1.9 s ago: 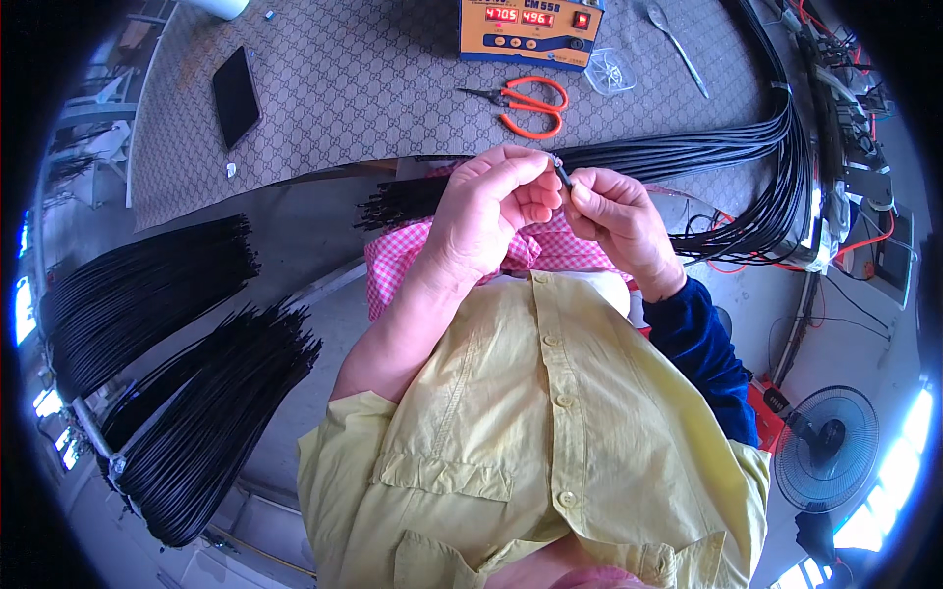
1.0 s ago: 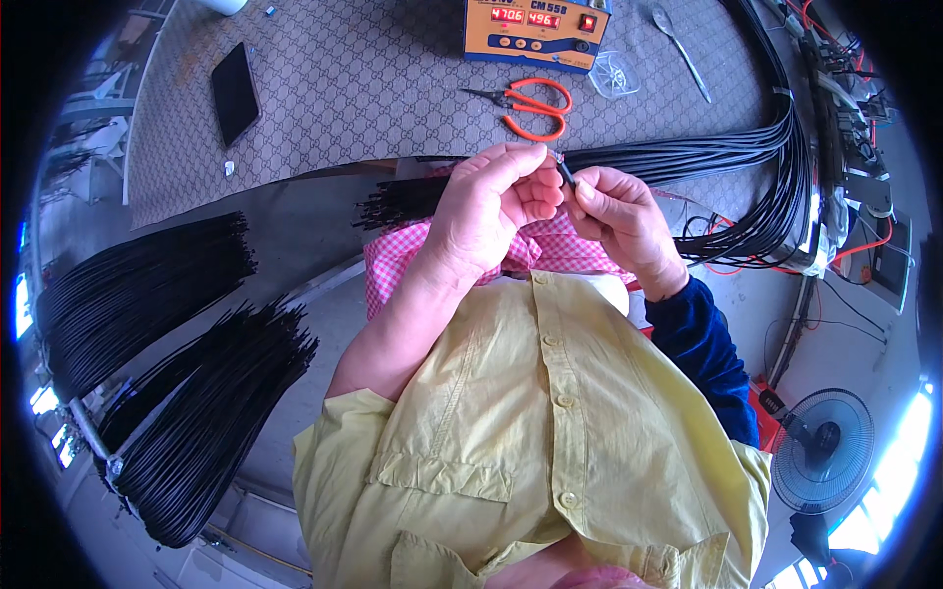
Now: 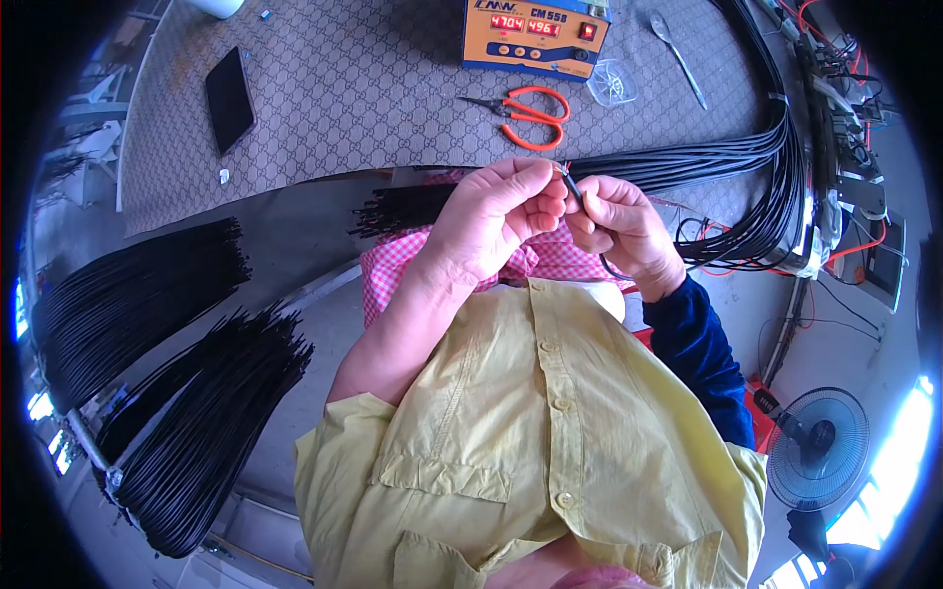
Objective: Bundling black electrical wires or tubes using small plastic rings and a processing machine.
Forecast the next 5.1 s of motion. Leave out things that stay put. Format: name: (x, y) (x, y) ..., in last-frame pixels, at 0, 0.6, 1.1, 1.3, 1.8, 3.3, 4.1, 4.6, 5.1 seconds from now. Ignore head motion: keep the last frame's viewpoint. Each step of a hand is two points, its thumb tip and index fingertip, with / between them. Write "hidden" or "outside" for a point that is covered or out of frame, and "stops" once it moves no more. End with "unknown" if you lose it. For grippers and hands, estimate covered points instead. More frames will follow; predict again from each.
black cable with stripped end: (572, 187) (641, 96) (637, 90) (639, 91) (639, 92) outside outside outside outside
left hand: (533, 161)/(556, 175) (504, 167)/(518, 162) (506, 174)/(516, 169) (502, 175)/(515, 170) (502, 177)/(515, 172) (498, 157)/(509, 159) stops
right hand: (592, 194)/(573, 203) (657, 97)/(660, 97) (649, 86)/(655, 86) (653, 95)/(657, 95) (655, 93)/(653, 94) outside outside outside outside

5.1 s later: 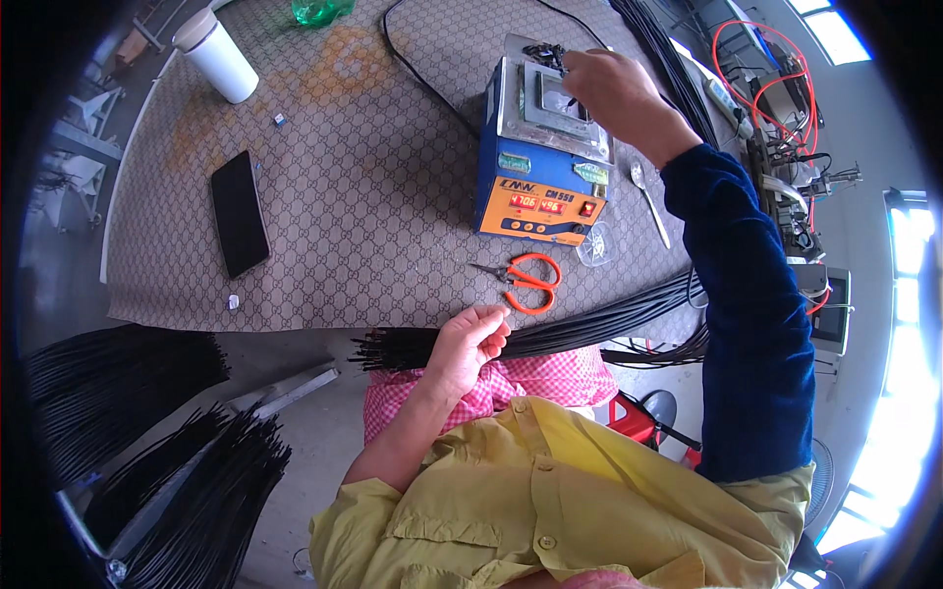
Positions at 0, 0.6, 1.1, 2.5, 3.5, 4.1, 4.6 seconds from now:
black cable with stripped end: (570, 103) (580, 101) (577, 105) (596, 194) (575, 237) (576, 231) (599, 114)
left hand: (497, 314)/(506, 315) (496, 314)/(506, 315) (495, 313)/(505, 315) (519, 276)/(528, 273) (529, 240)/(553, 244) (536, 223)/(553, 232) (498, 277)/(507, 275)
right hand: (580, 85)/(577, 85) (594, 82)/(594, 83) (588, 89)/(592, 91) (612, 197)/(598, 196) (583, 254)/(584, 242) (579, 242)/(585, 231) (608, 115)/(603, 112)

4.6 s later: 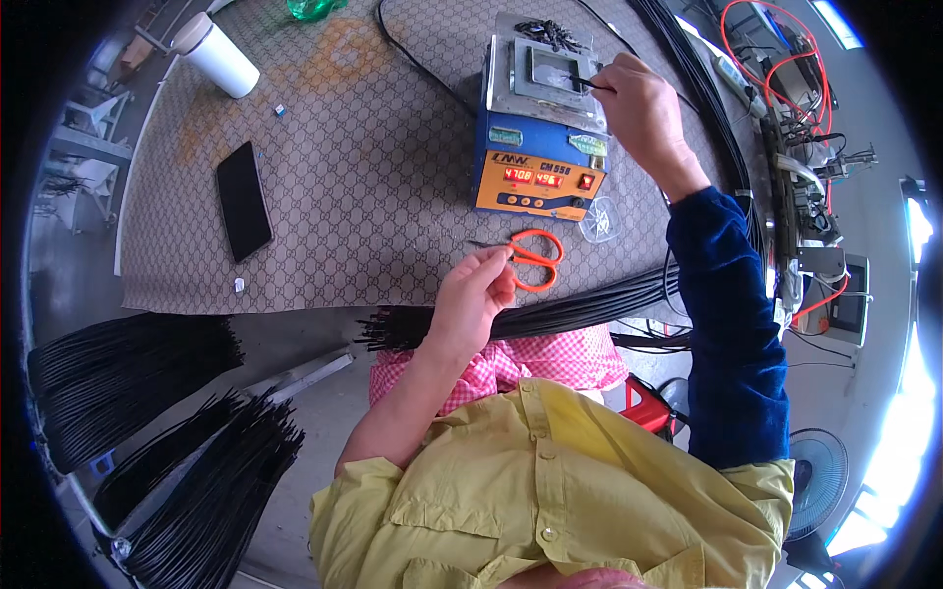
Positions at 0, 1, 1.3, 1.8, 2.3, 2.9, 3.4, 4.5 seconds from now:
black cable with stripped end: (592, 85) (584, 86) (572, 150) (557, 244) (557, 277) (555, 295) (550, 296) (522, 315)
left hand: (495, 254)/(506, 252) (484, 266)/(492, 265) (500, 256)/(507, 251) (513, 237)/(540, 245) (529, 266)/(546, 272) (523, 270)/(541, 284) (526, 274)/(539, 284) (499, 289)/(509, 281)
right hand: (602, 86)/(597, 83) (591, 95)/(593, 83) (582, 164)/(577, 158) (563, 254)/(558, 247) (562, 283)/(556, 277) (559, 300)/(552, 293) (557, 300)/(550, 295) (530, 263)/(522, 243)

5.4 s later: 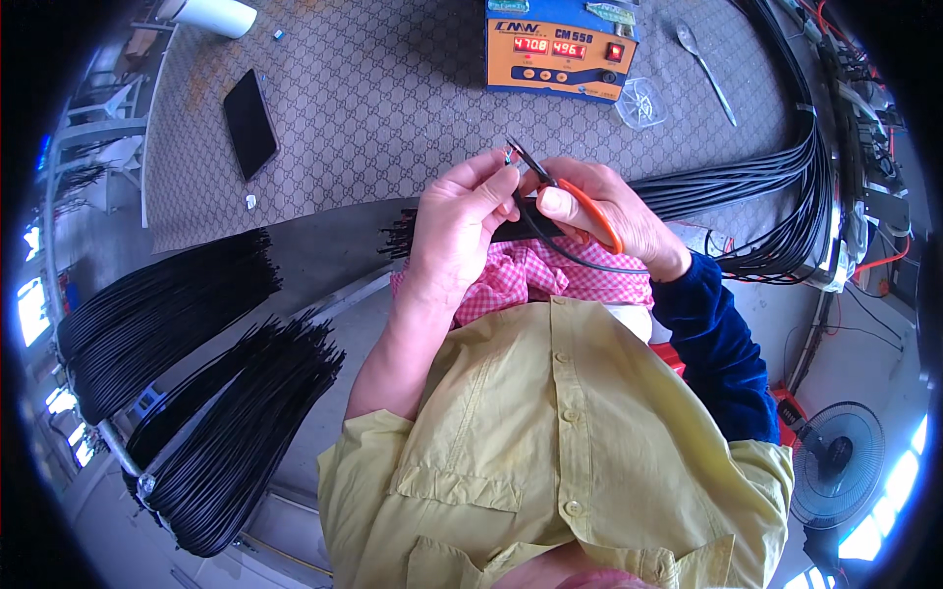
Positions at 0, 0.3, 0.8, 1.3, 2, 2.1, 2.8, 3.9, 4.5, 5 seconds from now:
black cable with stripped end: (525, 209) (524, 208) (522, 207) (522, 207) (599, 218) (600, 219) (623, 204) hidden hidden hidden
orange-handled scissors: (563, 193) (559, 190) (553, 186) (560, 152) (568, 145) stops
left hand: (508, 170)/(517, 153) (509, 166)/(517, 152) (504, 165)/(511, 151) (510, 172)/(510, 156) (603, 178)/(590, 174) (605, 178)/(593, 174) (596, 172)/(617, 179) (575, 240)/(584, 239) (565, 223)/(572, 231) (569, 239)/(586, 252)
right hand: (542, 194)/(537, 204) (532, 192)/(536, 208) (523, 186)/(534, 205) (550, 154)/(562, 143) (598, 239)/(589, 237) (600, 241)/(591, 239) (617, 239)/(620, 234) (683, 228)/(690, 214) (660, 237)/(659, 224) (665, 247)/(671, 237)

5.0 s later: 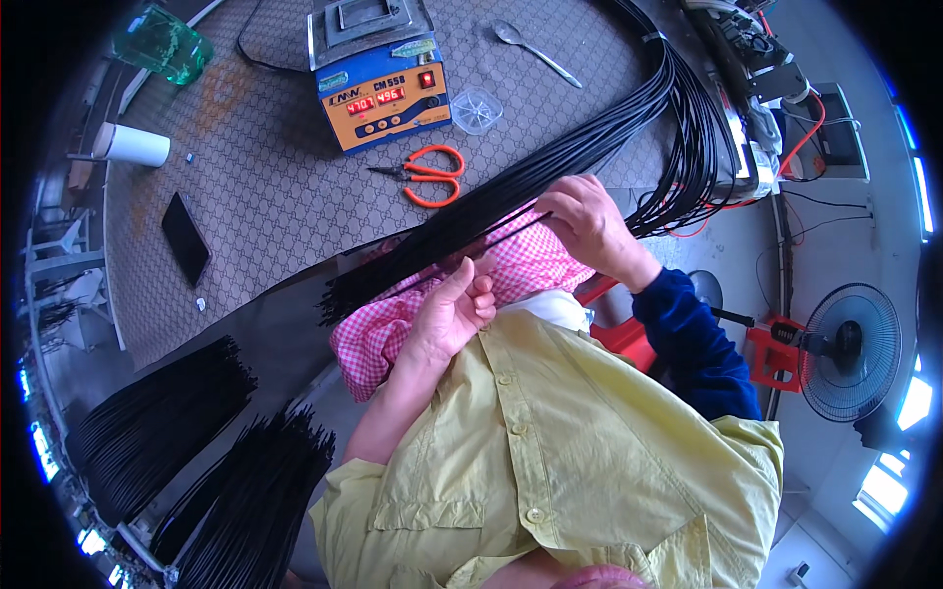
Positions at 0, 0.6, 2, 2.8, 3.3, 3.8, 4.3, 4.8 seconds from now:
black cable with stripped end: (508, 236) (409, 266) (442, 247) (442, 245) (442, 239) (435, 238) stops
left hand: (460, 253)/(481, 258) (434, 260)/(446, 252) (411, 244)/(422, 227) (413, 240)/(417, 232) (412, 234)/(423, 222) (410, 240)/(413, 226) (405, 230)/(411, 225) (385, 220)/(405, 233)
right hand: (548, 224)/(548, 212) (470, 274)/(466, 265) (458, 249)/(461, 262) (463, 240)/(461, 260) (462, 242)/(455, 259) (452, 250)/(458, 246) stops

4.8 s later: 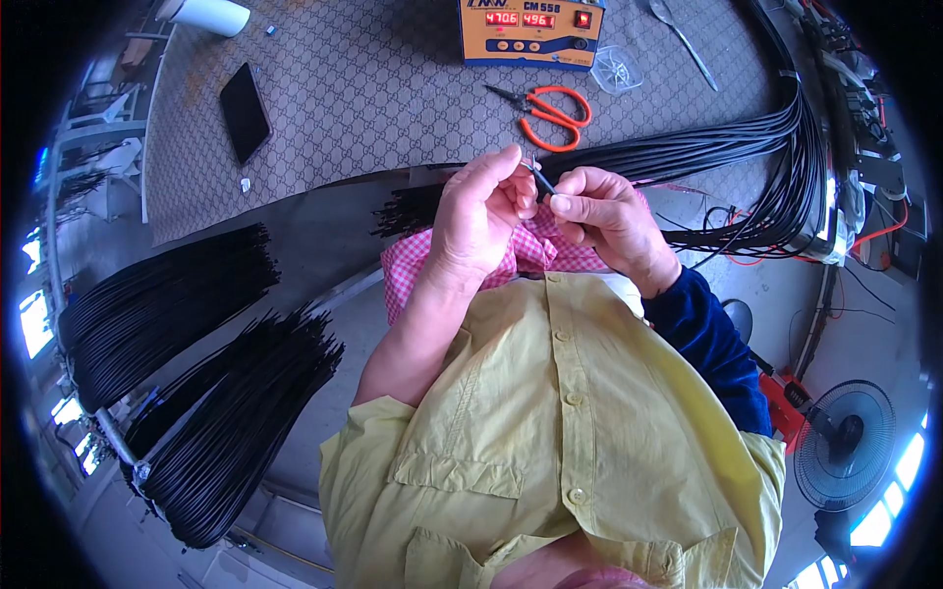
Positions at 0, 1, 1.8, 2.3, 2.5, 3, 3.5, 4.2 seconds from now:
black cable with stripped end: (545, 184) (544, 185) (549, 179) (537, 175) (541, 171) (544, 171) (546, 171) (579, 149)
left hand: (497, 146)/(516, 168) (494, 156)/(523, 175) (519, 176)/(522, 164) (507, 169)/(515, 161) (512, 165)/(523, 157) (504, 162)/(525, 163) (498, 151)/(527, 171) (508, 145)/(536, 153)
right hand: (559, 199)/(563, 200) (560, 200)/(564, 201) (555, 191)/(570, 184) (551, 185)/(551, 181) (550, 182)/(554, 182) (554, 182)/(557, 184) (561, 184)/(560, 185) (595, 160)/(595, 159)

